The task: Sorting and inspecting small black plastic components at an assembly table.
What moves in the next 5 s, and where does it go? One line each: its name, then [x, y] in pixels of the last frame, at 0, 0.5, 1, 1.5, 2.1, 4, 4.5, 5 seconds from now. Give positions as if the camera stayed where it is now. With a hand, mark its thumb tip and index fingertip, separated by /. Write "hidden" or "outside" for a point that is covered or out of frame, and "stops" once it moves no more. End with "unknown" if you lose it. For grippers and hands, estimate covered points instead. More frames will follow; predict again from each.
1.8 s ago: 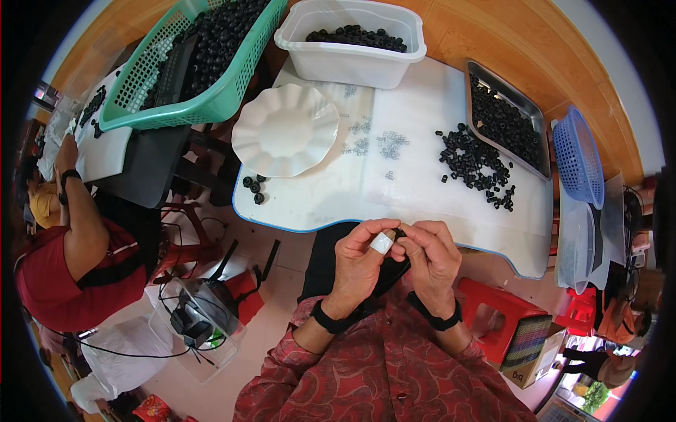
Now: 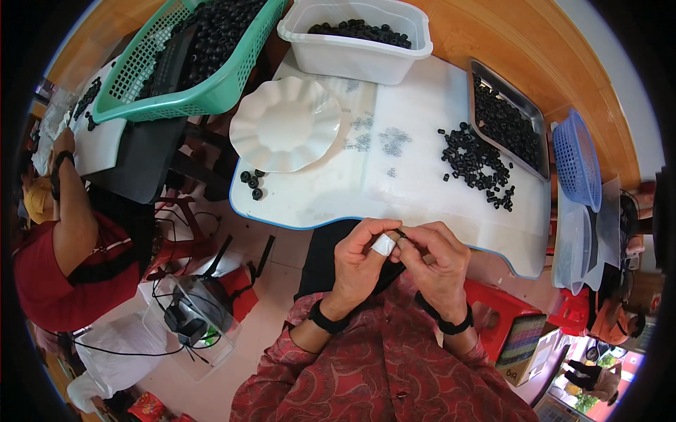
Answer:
round black plastic cap: hidden [394, 231] [390, 230] [391, 231] [393, 234] [390, 241] [384, 245] [388, 249]
left hand: [391, 237]/[398, 224] [384, 233]/[392, 219] [378, 230]/[389, 219] [379, 230]/[390, 218] [383, 236]/[392, 224] [386, 244]/[395, 228] [375, 250]/[390, 228] [385, 253]/[394, 236]
right hand: [404, 241]/[405, 231] [403, 239]/[405, 229] [402, 238]/[404, 229] [402, 237]/[405, 229] [401, 241]/[405, 232] [409, 245]/[409, 236] [401, 250]/[395, 234] [402, 251]/[391, 234]

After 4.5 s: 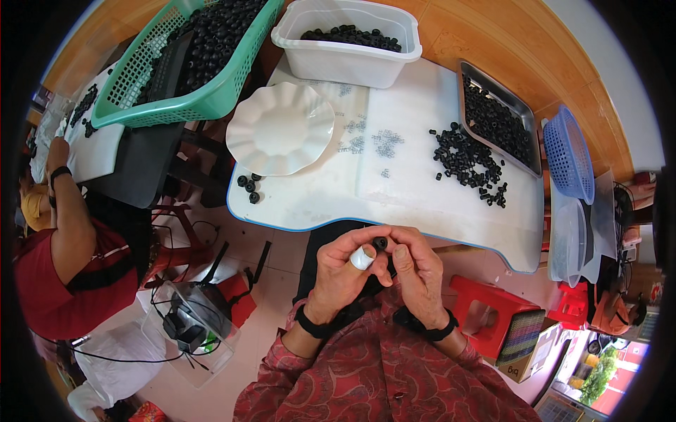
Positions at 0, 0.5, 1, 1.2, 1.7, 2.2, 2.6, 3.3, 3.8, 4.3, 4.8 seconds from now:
round black plastic cap: [380, 243] [384, 247] hidden hidden hidden hidden [431, 276] [428, 265] [430, 263] [421, 262] hidden
left hand: [371, 248]/[385, 226] [381, 251]/[389, 234] [393, 261]/[397, 229] [408, 268]/[415, 238] [421, 270]/[428, 246] [432, 279]/[441, 259] [421, 279]/[434, 263] [416, 267]/[433, 251] [429, 269]/[440, 251] [419, 268]/[427, 251] [407, 268]/[415, 255]
right hand: [397, 247]/[390, 233] [398, 248]/[386, 232] [413, 266]/[404, 250] [423, 274]/[414, 261] [436, 274]/[433, 267] [446, 283]/[446, 274] [444, 276]/[437, 261] [445, 264]/[430, 247] [434, 262]/[426, 245] [428, 261]/[420, 243] [416, 263]/[398, 242]

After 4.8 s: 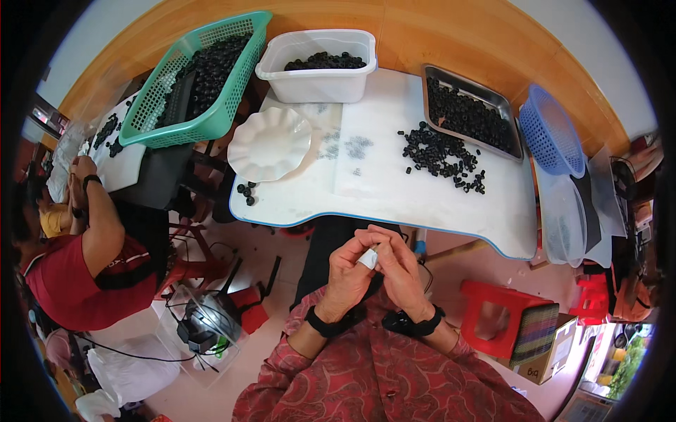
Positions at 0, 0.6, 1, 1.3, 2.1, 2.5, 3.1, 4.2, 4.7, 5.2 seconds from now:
round black plastic cap: hidden hidden hidden [379, 250] [376, 239] [377, 237] [375, 234] [373, 228] [373, 231] [375, 236]
left hand: [377, 250]/[383, 238] [366, 260]/[373, 250] [377, 260]/[382, 247] [381, 260]/[383, 237] [382, 250]/[381, 229] [380, 248]/[381, 226] [375, 243]/[378, 223] [367, 238]/[375, 221] [366, 235]/[373, 221] [372, 241]/[376, 226]
right hand: [383, 244]/[369, 229] [372, 255]/[357, 241] [383, 252]/[367, 238] [384, 249]/[376, 228] [390, 238]/[387, 240] [392, 233]/[389, 234] [386, 240]/[383, 230] [389, 236]/[386, 229] [384, 239]/[383, 231] [384, 240]/[382, 234]

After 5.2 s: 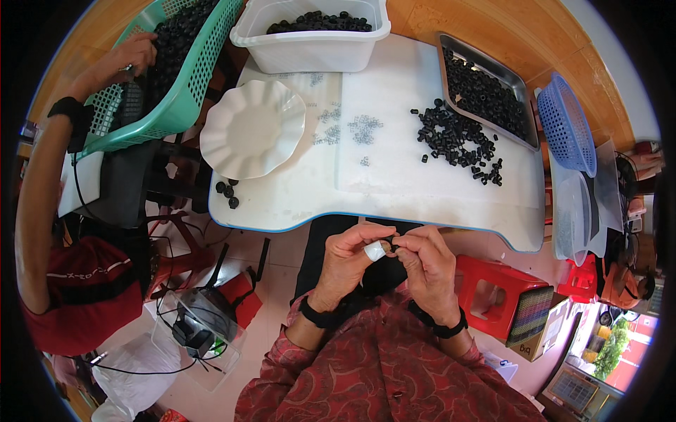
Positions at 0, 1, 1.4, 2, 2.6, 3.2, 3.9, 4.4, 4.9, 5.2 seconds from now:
round black plastic cap: [389, 239] [386, 234] [388, 234] [390, 238] [389, 242] [388, 242] [388, 248] [387, 256] [393, 251] [393, 250]
left hand: [385, 246]/[389, 228] [378, 241]/[387, 224] [380, 240]/[388, 223] [386, 243]/[391, 226] [389, 251]/[390, 229] [384, 249]/[389, 230] [381, 252]/[385, 221] [380, 256]/[384, 225] [383, 251]/[388, 229] [396, 277]/[396, 221]
right hand: [400, 247]/[398, 240] [404, 243]/[401, 233] [404, 242]/[401, 231] [403, 243]/[402, 231] [399, 248]/[401, 235] [399, 250]/[397, 236] [395, 257]/[393, 241] [382, 271]/[377, 243] [388, 265]/[390, 240] [389, 260]/[393, 237]

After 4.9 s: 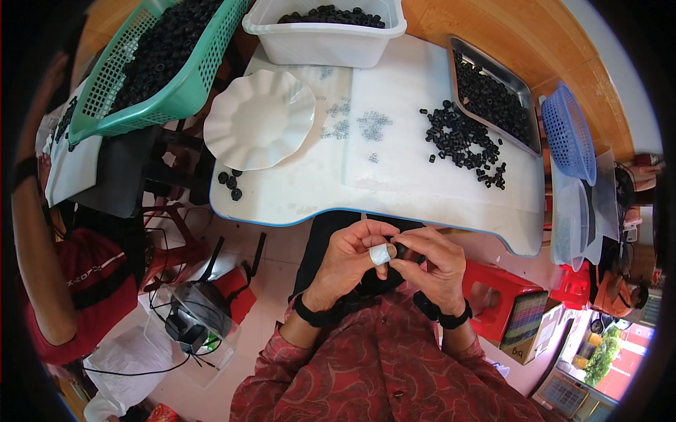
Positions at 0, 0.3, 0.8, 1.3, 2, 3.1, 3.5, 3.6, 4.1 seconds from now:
round black plastic cap: [399, 250] [400, 248] [401, 250] [409, 253] [416, 251] hidden hidden [403, 273] hidden
left hand: [390, 250]/[394, 227] [402, 275]/[404, 219] [405, 274]/[409, 228] [416, 282]/[419, 228] [412, 263]/[420, 230] [400, 269]/[416, 257] [378, 271]/[413, 263] [385, 272]/[416, 261] [397, 269]/[416, 252]
right hand: [393, 264]/[397, 238] [395, 259]/[400, 235] [397, 260]/[400, 242] [405, 264]/[406, 246] [420, 258]/[414, 241] [417, 271]/[404, 257] [414, 279]/[403, 262] [414, 280]/[404, 265] [415, 270]/[403, 258]

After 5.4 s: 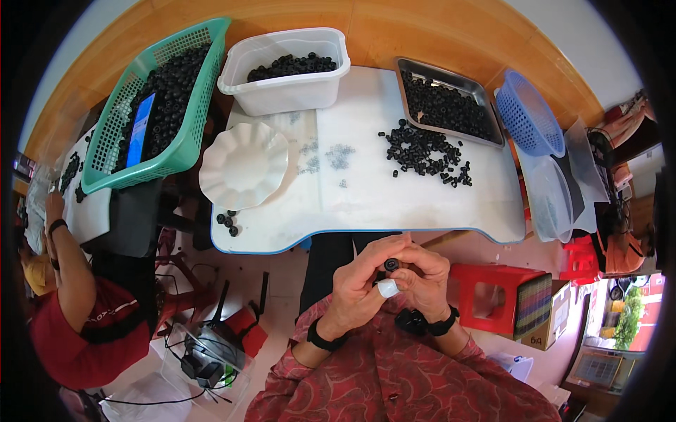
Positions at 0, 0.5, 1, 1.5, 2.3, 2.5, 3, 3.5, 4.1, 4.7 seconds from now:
round black plastic cap: [392, 265] [385, 238] [377, 242] [376, 240] [378, 241] [378, 242] [378, 243] stops
left hand: [405, 280]/[401, 240] [379, 251]/[377, 224] [369, 242]/[372, 223] [368, 242]/[373, 231] [368, 245]/[375, 233] [367, 245]/[372, 233] [369, 246]/[372, 233] [369, 246]/[368, 228] [371, 243]/[370, 230] [391, 269]/[385, 224]
right hand: [394, 274]/[389, 256] [384, 249]/[382, 231] [373, 254]/[376, 231] [376, 253]/[388, 242] [383, 252]/[391, 241] [383, 252]/[390, 241] [381, 255]/[389, 245] [381, 257]/[385, 229] [379, 255]/[380, 232] [382, 257]/[384, 235]

